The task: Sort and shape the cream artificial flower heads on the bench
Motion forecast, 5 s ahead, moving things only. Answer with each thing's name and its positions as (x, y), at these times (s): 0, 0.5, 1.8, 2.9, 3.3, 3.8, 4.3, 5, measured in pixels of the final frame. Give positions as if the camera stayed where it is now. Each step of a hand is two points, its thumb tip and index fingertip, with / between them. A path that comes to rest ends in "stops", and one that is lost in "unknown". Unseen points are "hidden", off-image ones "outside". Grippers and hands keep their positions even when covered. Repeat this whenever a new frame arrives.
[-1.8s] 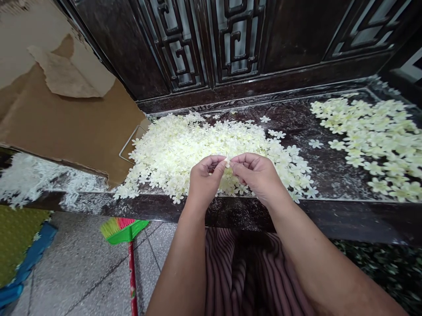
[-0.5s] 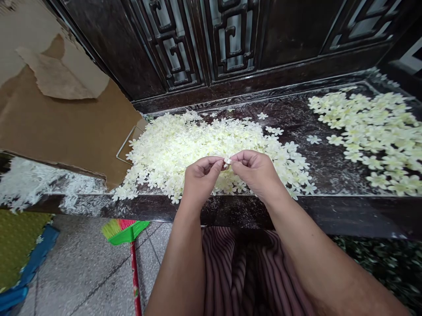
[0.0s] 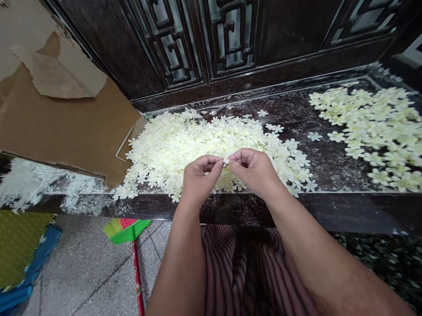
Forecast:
left hand: (224, 164)/(224, 164) (222, 164)/(223, 165) (224, 164)/(230, 165) (220, 153)/(221, 157) (208, 146)/(210, 145) (229, 157)/(231, 150) (227, 155)/(228, 152) (227, 156)/(230, 154)
right hand: (228, 164)/(227, 164) (227, 165)/(227, 166) (228, 165)/(230, 168) (224, 156)/(234, 162) (226, 157)/(231, 162) stops

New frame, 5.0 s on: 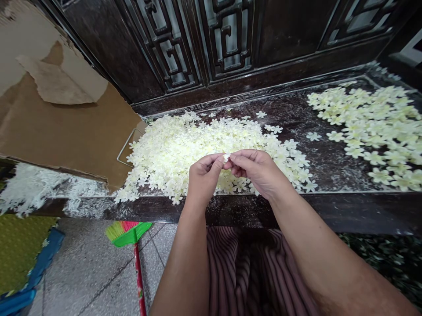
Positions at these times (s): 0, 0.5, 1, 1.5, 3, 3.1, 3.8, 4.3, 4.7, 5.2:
right hand: (227, 157)/(225, 162) (227, 157)/(225, 162) (227, 156)/(226, 162) (228, 156)/(227, 164) (231, 162)/(232, 168) (230, 164)/(230, 170) (220, 159)/(224, 164) (222, 159)/(226, 166) stops

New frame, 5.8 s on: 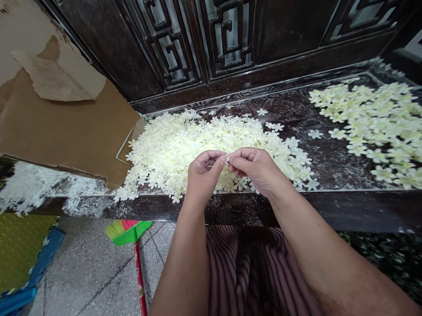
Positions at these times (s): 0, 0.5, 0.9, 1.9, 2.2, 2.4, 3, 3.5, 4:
cream artificial flower head: (227, 159) (228, 159) (229, 155) (243, 141) hidden hidden hidden hidden hidden
cream artificial flower head: hidden hidden hidden hidden hidden hidden (361, 148) (379, 146) (242, 159)
left hand: (227, 158)/(227, 157) (228, 155)/(229, 160) (223, 151)/(224, 157) (201, 146)/(205, 148) (195, 144)/(199, 143) (205, 140)/(211, 144) (219, 142)/(221, 143) (221, 143)/(222, 146) (222, 141)/(242, 141)
right hand: (227, 161)/(229, 165) (229, 159)/(230, 162) (233, 153)/(233, 156) (245, 141)/(247, 148) (241, 141)/(244, 151) (261, 135)/(261, 142) (363, 152)/(359, 147) (385, 151)/(373, 146) (254, 159)/(240, 160)

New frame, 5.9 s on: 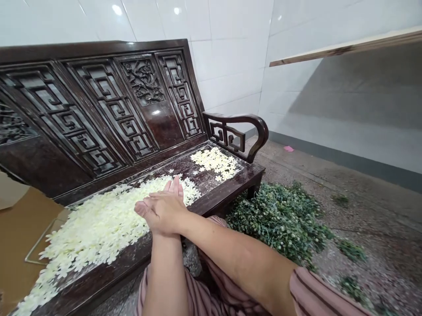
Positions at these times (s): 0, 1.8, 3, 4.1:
left hand: (145, 192)/(167, 180) (142, 199)/(152, 187) (139, 200)/(151, 188) (156, 193)/(159, 188)
right hand: (127, 212)/(139, 212) (134, 196)/(135, 198) (136, 197)/(138, 200) (153, 169)/(149, 187)

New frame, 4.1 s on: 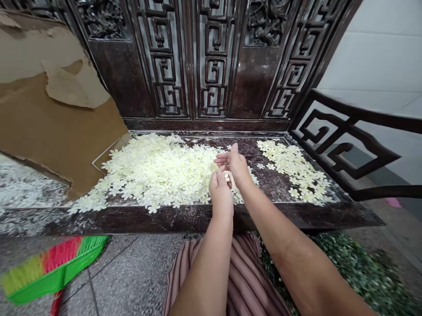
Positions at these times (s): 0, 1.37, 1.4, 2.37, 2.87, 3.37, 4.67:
cream artificial flower head: (228, 177) hidden hidden hidden hidden (248, 179) (251, 180)
left hand: (222, 171)/(229, 168) (198, 171)/(214, 160) (196, 171)/(214, 160) unknown
right hand: (234, 140)/(216, 159) (201, 179)/(190, 171) (201, 181)/(189, 173) (214, 174)/(207, 160) (223, 154)/(219, 169) (261, 152)/(238, 161) (252, 183)/(252, 183)

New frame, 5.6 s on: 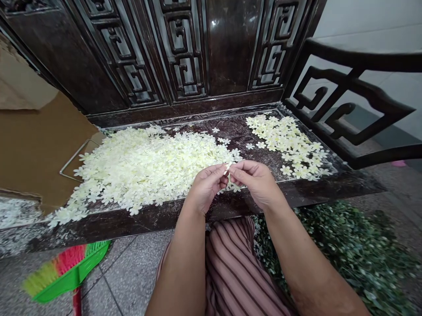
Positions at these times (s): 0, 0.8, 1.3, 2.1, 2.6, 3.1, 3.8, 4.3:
cream artificial flower head: (228, 169) (226, 168) (226, 168) (225, 168) (225, 168) (227, 170) (221, 166) (219, 165)
left hand: (229, 166)/(230, 173) (227, 165)/(229, 172) (228, 165)/(229, 173) (227, 165)/(228, 172) (228, 165)/(228, 173) (229, 166)/(226, 168) (228, 163)/(223, 164) (222, 164)/(220, 162)

